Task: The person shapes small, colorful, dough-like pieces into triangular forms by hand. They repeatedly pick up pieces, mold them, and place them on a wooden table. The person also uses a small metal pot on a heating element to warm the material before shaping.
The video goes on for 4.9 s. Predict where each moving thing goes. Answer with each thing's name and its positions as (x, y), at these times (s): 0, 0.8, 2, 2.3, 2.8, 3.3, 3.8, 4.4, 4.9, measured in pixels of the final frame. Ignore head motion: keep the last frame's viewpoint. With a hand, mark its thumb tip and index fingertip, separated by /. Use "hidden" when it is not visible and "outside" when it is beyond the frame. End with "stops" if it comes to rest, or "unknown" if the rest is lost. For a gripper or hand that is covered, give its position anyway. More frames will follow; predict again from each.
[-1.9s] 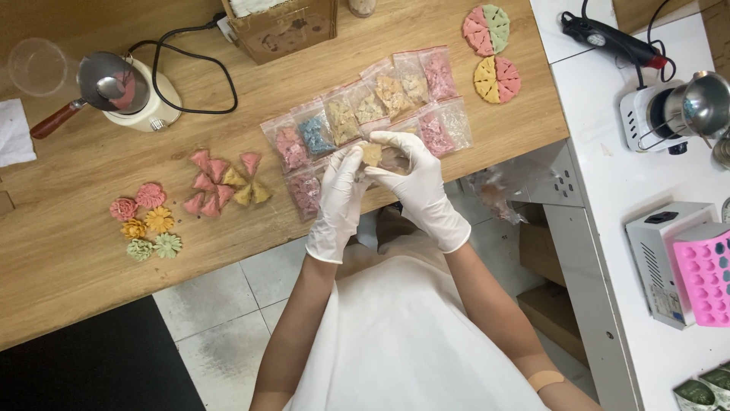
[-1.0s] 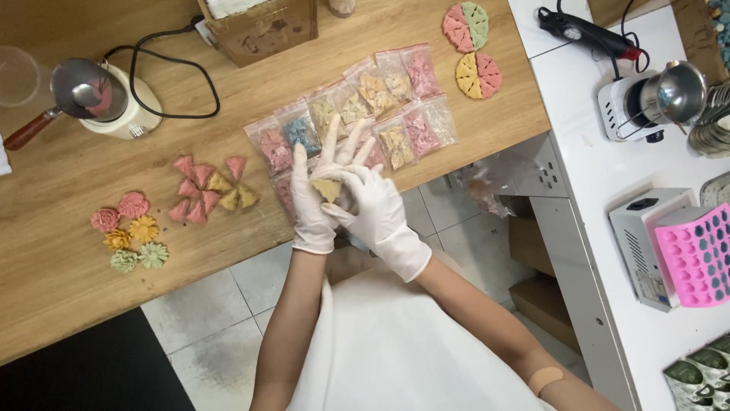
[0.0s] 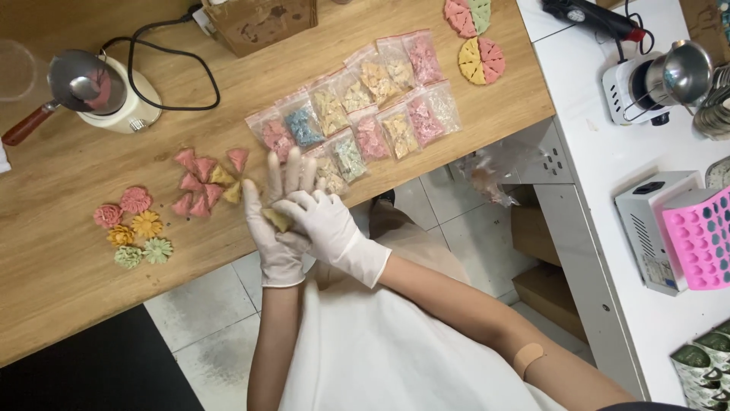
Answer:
yellow triangular wax piece: (277, 218) (297, 186) (312, 159) (321, 162) (325, 155) (323, 182) (298, 193) (321, 199) (329, 198)
clear triangular mold: (278, 220) (297, 189) (310, 156) (319, 163) (324, 157) (323, 183) (298, 194) (321, 201) (329, 199)
left hand: (241, 182)/(268, 148) (266, 157)/(293, 135) (281, 131)/(317, 106) (285, 129)/(324, 104) (299, 123)/(327, 106) (296, 160)/(321, 153) (277, 175)/(293, 164) (302, 177)/(319, 171) (313, 176)/(330, 168)
right hand: (279, 234)/(276, 199) (296, 213)/(295, 175) (320, 182)/(322, 137) (315, 179)/(324, 143) (325, 181)/(330, 149) (324, 203)/(331, 172) (376, 170)/(382, 158) (372, 164)/(376, 161) (389, 168)/(393, 168)

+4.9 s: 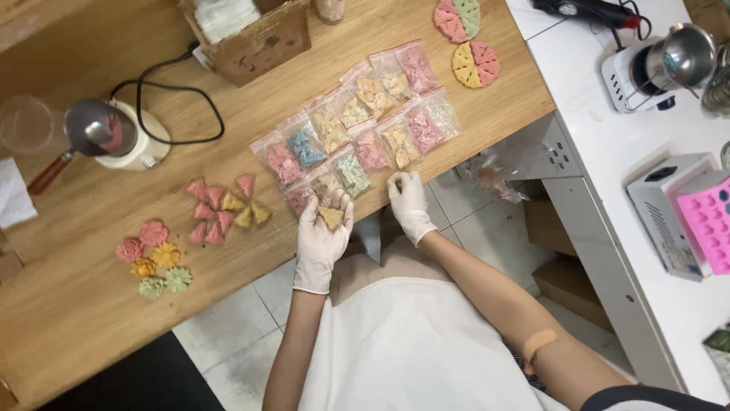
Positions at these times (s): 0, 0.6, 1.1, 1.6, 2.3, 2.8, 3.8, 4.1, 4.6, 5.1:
yellow triangular wax piece: (331, 217) (438, 175) (539, 140) (581, 111) (553, 101) (565, 95) (647, 46) (612, 50) (565, 67) (506, 111)
clear triangular mold: (331, 218) (439, 176) (540, 141) (580, 112) (550, 104) (566, 102) (642, 37) (603, 57) (588, 32) (457, 123)
left hand: (313, 197)/(328, 189) (427, 152)/(445, 138) (531, 120)/(541, 108) (525, 88)/(553, 59) (511, 92)/(539, 64) (551, 84)/(558, 58) (673, 82)/outside (656, 80)/(641, 5) (605, 57)/(569, 12) (435, 123)/(458, 102)
right hand: (389, 182)/(392, 181) outside (669, 102)/(682, 76) (592, 126)/(609, 87) (568, 112)/(578, 76) (586, 68)/(556, 85) (658, 34)/(606, 33) (608, 46)/(572, 49) (586, 53)/(555, 54) (513, 101)/(509, 105)

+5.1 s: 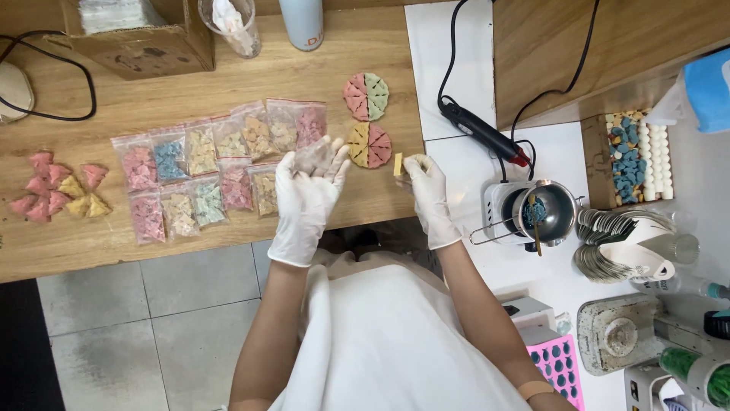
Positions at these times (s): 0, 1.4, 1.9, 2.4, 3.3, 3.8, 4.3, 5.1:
yellow triangular wax piece: (398, 166) (377, 170) (378, 165) (379, 164) (380, 175) stops
clear triangular mold: (316, 158) (316, 211) (317, 209) (317, 211) (331, 195) (377, 194) (393, 199) (159, 150)
left hand: (290, 150)/(325, 138) (294, 203)/(319, 193) (296, 203)/(321, 194) (294, 204)/(319, 195) (312, 187)/(337, 178) (375, 208)/(369, 174) (396, 223)/(372, 166) (159, 145)/(175, 115)
right hand: (406, 158)/(404, 161) (381, 167)/(384, 163) (375, 175)/(385, 158) (376, 172)/(385, 159) (389, 162)/(391, 152) (400, 195)/(397, 174) (409, 203)/(405, 178) (212, 164)/(197, 105)

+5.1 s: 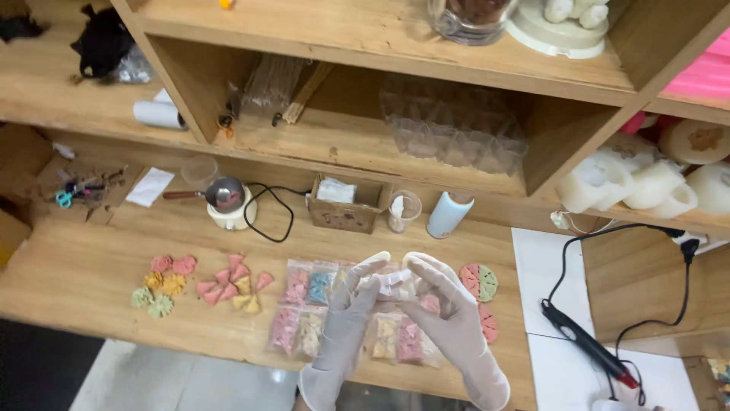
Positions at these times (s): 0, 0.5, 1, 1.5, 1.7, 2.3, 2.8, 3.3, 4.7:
clear triangular mold: (395, 284) (365, 159) (375, 141) (374, 140) (363, 126) hidden hidden hidden hidden
yellow triangular wax piece: (253, 305) (253, 305) (253, 305) (253, 305) (253, 305) (253, 305) (247, 272) (277, 283) (375, 291)
clear triangular mold: (253, 306) (253, 306) (253, 306) (253, 306) (253, 306) (253, 306) (247, 273) (276, 284) (373, 292)
left hand: (375, 278)/(383, 259) (360, 171)/(329, 123) (374, 166)/(362, 133) (368, 161)/(363, 125) (331, 186)/(313, 145) (252, 281)/(224, 259) (267, 293)/(259, 271) (289, 296)/(273, 276) (369, 300)/(370, 296)
right hand: (407, 300)/(415, 259) (369, 179)/(398, 157) (381, 223)/(431, 194) (363, 235)/(406, 206) (347, 240)/(370, 217) (275, 303)/(277, 295) (303, 308)/(307, 302) (300, 303)/(309, 289) (372, 304)/(375, 297)

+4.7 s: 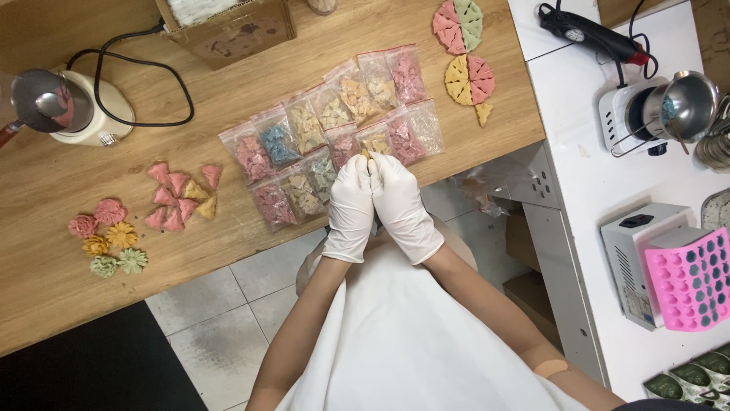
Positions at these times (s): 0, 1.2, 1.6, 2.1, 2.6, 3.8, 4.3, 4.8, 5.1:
yellow triangular wax piece: (367, 154) (369, 149) (365, 152) (379, 157) (481, 149) (484, 125) (507, 145) stops
clear triangular mold: (366, 156) (368, 152) (364, 155) (360, 157) (379, 163) (380, 177) (375, 175) (360, 149) (287, 136)
left hand: (365, 162)/(363, 156) (360, 151)/(357, 137) (376, 156)/(358, 128) (373, 162)/(368, 135) (350, 163)/(375, 142) (328, 164)/(368, 156) (336, 160)/(372, 143) (327, 124)/(366, 90) (319, 147)/(259, 76)
right hand: (370, 166)/(371, 155) (381, 147)/(381, 132) (378, 159)/(381, 146) (391, 157)/(388, 152) (488, 153)/(492, 148) (489, 128)/(492, 121) (510, 104)/(524, 84) (386, 167)/(381, 130) (341, 149)/(352, 80)

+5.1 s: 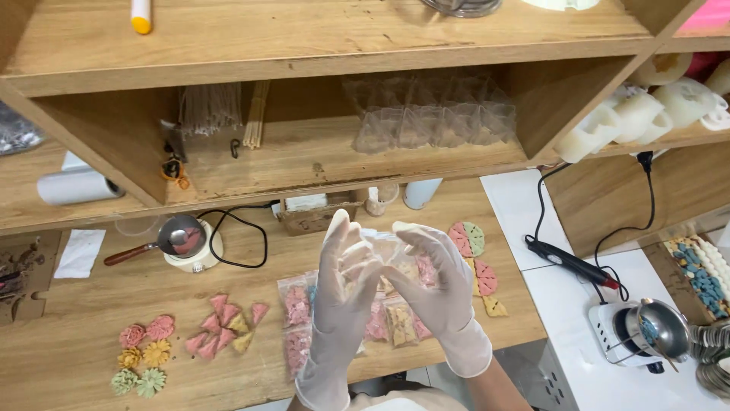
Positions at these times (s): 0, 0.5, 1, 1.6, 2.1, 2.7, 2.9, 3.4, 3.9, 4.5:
clear triangular mold: (382, 248) (272, 152) (277, 106) hidden hidden hidden hidden hidden hidden hidden
yellow triangular wax piece in clear mold: (242, 342) (242, 342) (242, 342) (242, 342) (242, 342) (242, 342) (228, 321) (291, 320) (351, 298) (392, 290)
left hand: (373, 266)/(344, 220) (303, 151)/(274, 122) (322, 125)/(294, 114) (289, 79)/(281, 75) (305, 75)/(292, 63) (251, 347)/(234, 344) (251, 332)/(226, 326) (298, 335)/(290, 329) (356, 312)/(353, 297) (385, 298)/(379, 283)
right hand: (384, 270)/(401, 231) (331, 236)/(348, 188) (367, 240)/(377, 201) (404, 252)/(402, 223) (410, 270)/(405, 245) (311, 329)/(303, 318) (299, 348)/(289, 337) (309, 324)/(303, 298) (361, 303)/(366, 284) (396, 298)/(398, 290)

